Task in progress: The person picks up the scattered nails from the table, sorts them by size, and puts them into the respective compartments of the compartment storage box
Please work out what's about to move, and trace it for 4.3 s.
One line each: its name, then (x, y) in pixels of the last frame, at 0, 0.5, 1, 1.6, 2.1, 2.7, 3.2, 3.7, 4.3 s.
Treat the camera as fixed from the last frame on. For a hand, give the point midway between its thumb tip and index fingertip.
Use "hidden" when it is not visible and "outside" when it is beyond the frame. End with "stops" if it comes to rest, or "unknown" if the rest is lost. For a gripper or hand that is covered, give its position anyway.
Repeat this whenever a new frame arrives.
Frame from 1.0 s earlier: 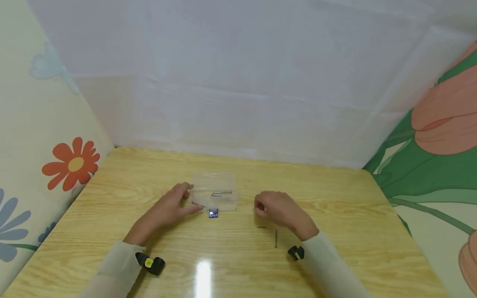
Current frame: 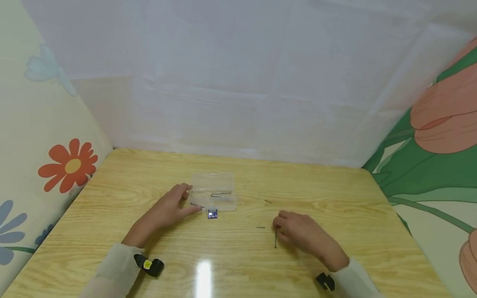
long dark nail: (276, 239) (277, 242) (278, 244) (276, 243) (259, 232) (233, 210) (217, 205) (204, 199) (203, 203)
right hand: (268, 232) (270, 241) (271, 241) (273, 242) (257, 233) (232, 213) (217, 203) (203, 201) (210, 199)

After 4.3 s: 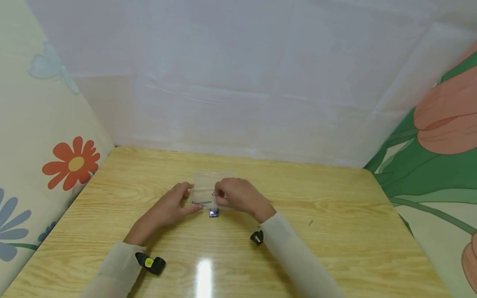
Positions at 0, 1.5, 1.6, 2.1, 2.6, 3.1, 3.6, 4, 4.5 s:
short thin nail: (262, 226) (262, 226) (262, 226) (262, 227) (261, 224) (255, 219) (244, 210) (237, 201) (231, 199)
right hand: (211, 198) (260, 225) (261, 226) (263, 227) (262, 225) (257, 218) (245, 210) (238, 202) (230, 198)

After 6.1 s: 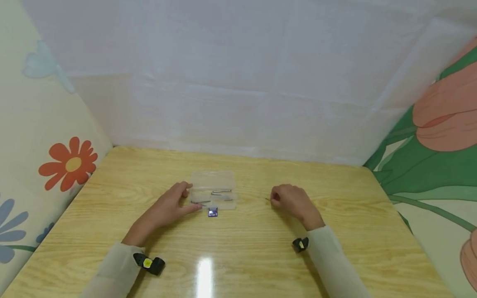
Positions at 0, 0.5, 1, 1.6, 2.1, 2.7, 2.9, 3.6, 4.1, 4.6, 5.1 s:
short thin nail: (268, 199) (268, 199) (267, 198) (261, 197) (247, 195) (229, 195) (227, 196) (225, 202) stops
right hand: (264, 201) (265, 201) (265, 202) (260, 200) (245, 198) (229, 199) (227, 199) (227, 198) (237, 198) (255, 205) (278, 213)

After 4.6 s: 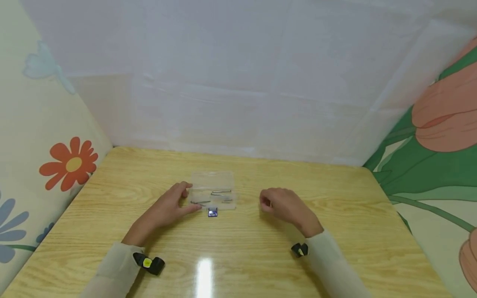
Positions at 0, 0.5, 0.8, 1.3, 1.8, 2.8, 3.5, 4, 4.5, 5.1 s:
right hand: (255, 205) (278, 214) (287, 214) (297, 214) (305, 217) stops

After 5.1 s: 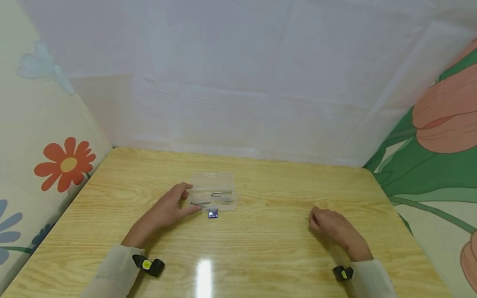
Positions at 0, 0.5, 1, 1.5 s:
short thin nail: (308, 219) (291, 211) (265, 204) (239, 200)
right hand: (304, 222) (287, 214) (261, 207) (238, 203)

